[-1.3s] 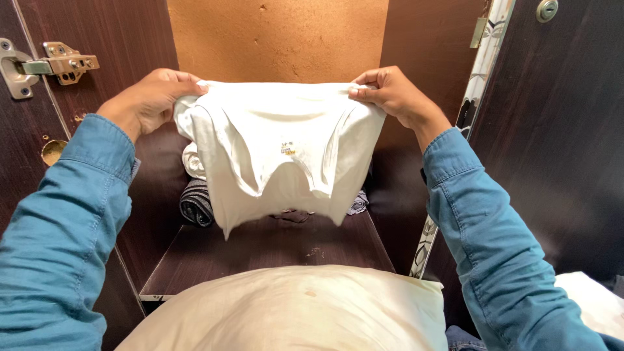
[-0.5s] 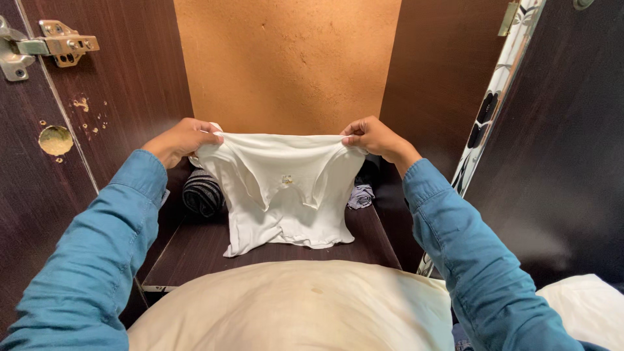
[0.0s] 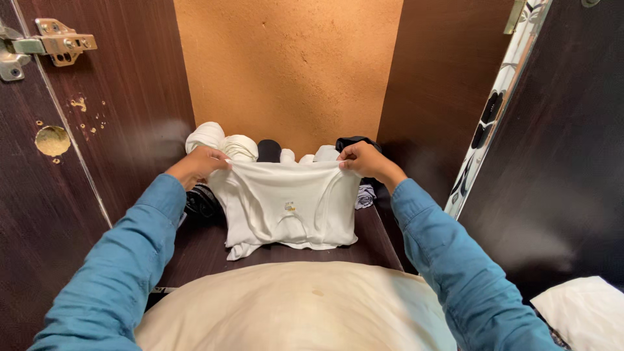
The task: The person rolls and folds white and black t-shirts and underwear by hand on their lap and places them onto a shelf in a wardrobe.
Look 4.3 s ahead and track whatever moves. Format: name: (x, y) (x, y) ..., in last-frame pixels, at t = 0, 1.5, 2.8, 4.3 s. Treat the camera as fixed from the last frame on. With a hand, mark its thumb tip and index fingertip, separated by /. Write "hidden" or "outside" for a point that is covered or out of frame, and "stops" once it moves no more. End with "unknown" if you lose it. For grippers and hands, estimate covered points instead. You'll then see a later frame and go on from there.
white tank top: (289, 205) (294, 223) (524, 243) outside
left hand: (229, 166)/(231, 166) (263, 229)/(266, 219) (463, 242)/(476, 229) outside
right hand: (340, 167)/(339, 166) (327, 231)/(326, 218) (501, 261)/(489, 222) outside

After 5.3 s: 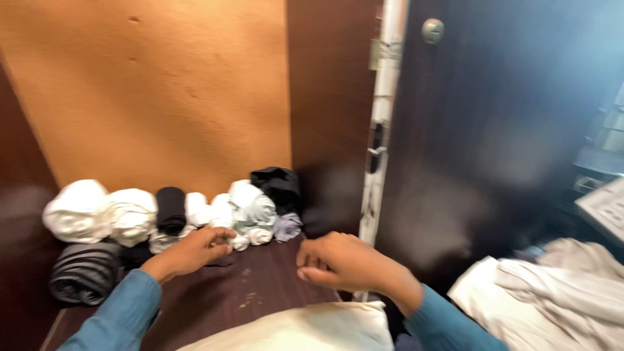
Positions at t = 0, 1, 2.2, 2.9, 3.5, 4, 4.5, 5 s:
black t-shirt with white label: (171, 210) (170, 210) (168, 214) (170, 221) (203, 245) (210, 252) (213, 261) (208, 246)
left hand: (230, 252)/(235, 240) (171, 231)/(158, 221) (150, 217)/(158, 219) (149, 227)/(145, 216) (176, 254)/(174, 243) (172, 253)/(171, 243) (185, 249)/(185, 241) (177, 241)/(195, 243)
right hand: (303, 280)/(305, 272) (182, 230)/(192, 218) (188, 211)/(186, 219) (181, 208)/(181, 213) (230, 235)/(206, 248) (235, 237)/(215, 245) (222, 244)/(220, 247) (229, 251)/(222, 236)

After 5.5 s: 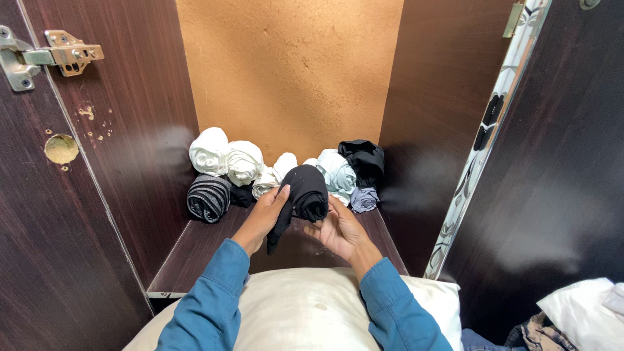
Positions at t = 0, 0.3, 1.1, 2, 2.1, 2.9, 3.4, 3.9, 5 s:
black t-shirt with white label: (304, 195) (308, 198) (300, 216) (298, 220) (297, 220) (311, 217) (306, 206) (306, 204) (297, 216)
left hand: (287, 188)/(296, 199) (291, 193)/(299, 201) (287, 202)/(289, 207) (274, 205)/(278, 196) (272, 203)/(276, 195) (279, 201)/(280, 187) (292, 199)/(289, 185) (294, 201)/(301, 195) (286, 204)/(287, 200)
right hand: (327, 194)/(317, 198) (331, 191)/(314, 196) (327, 200)/(325, 199) (328, 202)/(324, 206) (328, 203)/(324, 206) (330, 201)/(331, 206) (326, 207)/(324, 197) (331, 191)/(313, 198) (316, 212)/(313, 208)

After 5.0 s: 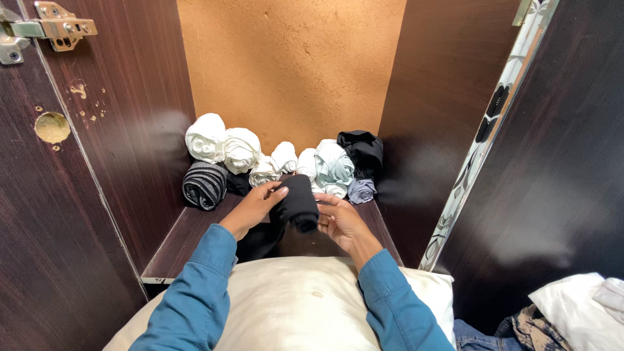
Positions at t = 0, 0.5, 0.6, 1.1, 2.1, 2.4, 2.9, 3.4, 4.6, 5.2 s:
black t-shirt with white label: (296, 205) (296, 203) (296, 203) (299, 201) (292, 200) (293, 197) (292, 203) (296, 217) (298, 216) (297, 235)
left hand: (286, 192)/(287, 188) (286, 188)/(292, 189) (286, 187)/(292, 188) (283, 192)/(288, 190) (285, 185)/(292, 184) (286, 180)/(296, 180) (281, 187)/(285, 185) (296, 196)/(294, 187) (291, 200)/(282, 190) (310, 214)/(305, 202)
right hand: (316, 202)/(313, 198) (317, 204)/(310, 193) (317, 204)/(309, 194) (320, 190)/(311, 197) (316, 198)/(314, 186) (315, 197)/(312, 181) (318, 194)/(315, 182) (308, 205)/(321, 190) stops

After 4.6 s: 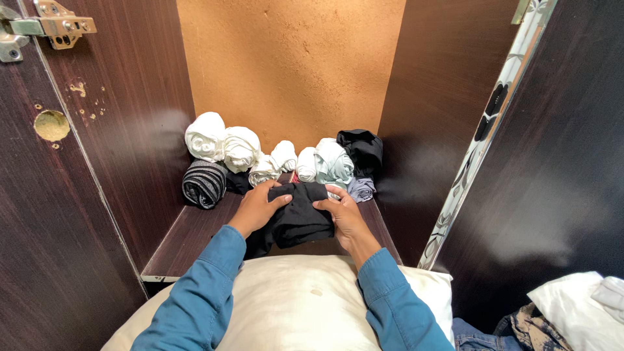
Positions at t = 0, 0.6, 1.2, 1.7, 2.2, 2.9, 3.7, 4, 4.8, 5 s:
black t-shirt with white label: (297, 214) (296, 234) (292, 228) (300, 214) (297, 230) (284, 221) (276, 137) (279, 104) (288, 96) (294, 109)
left hand: (290, 199)/(281, 189) (310, 212)/(304, 200) (288, 202)/(291, 205) (281, 189)/(285, 193) (298, 198)/(303, 205) (268, 186)/(267, 185) (177, 40)/(150, 23) outside outside outside
right hand: (316, 203)/(321, 187) (318, 199)/(322, 190) (297, 226)/(307, 200) (340, 198)/(343, 192) (300, 209)/(308, 217) (326, 206)/(319, 203) (387, 72)/(401, 54) (427, 1)/outside outside outside

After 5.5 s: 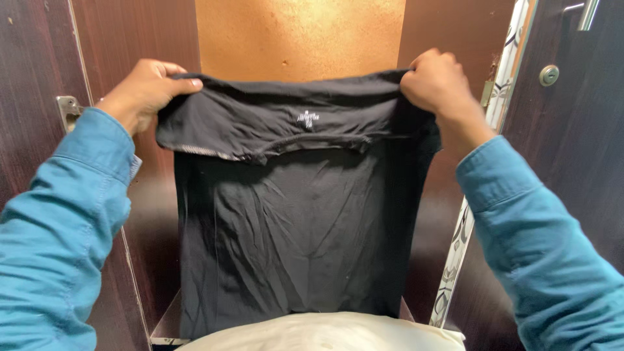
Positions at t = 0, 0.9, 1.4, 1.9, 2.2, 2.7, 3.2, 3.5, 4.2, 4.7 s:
black t-shirt with white label: (297, 200) (284, 221) (292, 239) (287, 254) (287, 263) (289, 284) (291, 289) (289, 284) (288, 298) (289, 292)
left hand: (198, 85)/(199, 84) (201, 139)/(201, 139) (211, 173)/(211, 175) (215, 200)/(216, 197) (216, 219)/(215, 220) (217, 251)/(216, 253) (220, 270)/(221, 265) (211, 259)/(218, 260) (232, 288)/(215, 264) (236, 267)/(224, 264)
right hand: (417, 77)/(412, 70) (380, 135)/(374, 131) (381, 170)/(368, 174) (375, 198)/(361, 196) (374, 223)/(358, 217) (364, 253)/(355, 250) (363, 266)/(360, 256) (370, 254)/(366, 244) (342, 295)/(355, 268) (343, 280)/(357, 268)

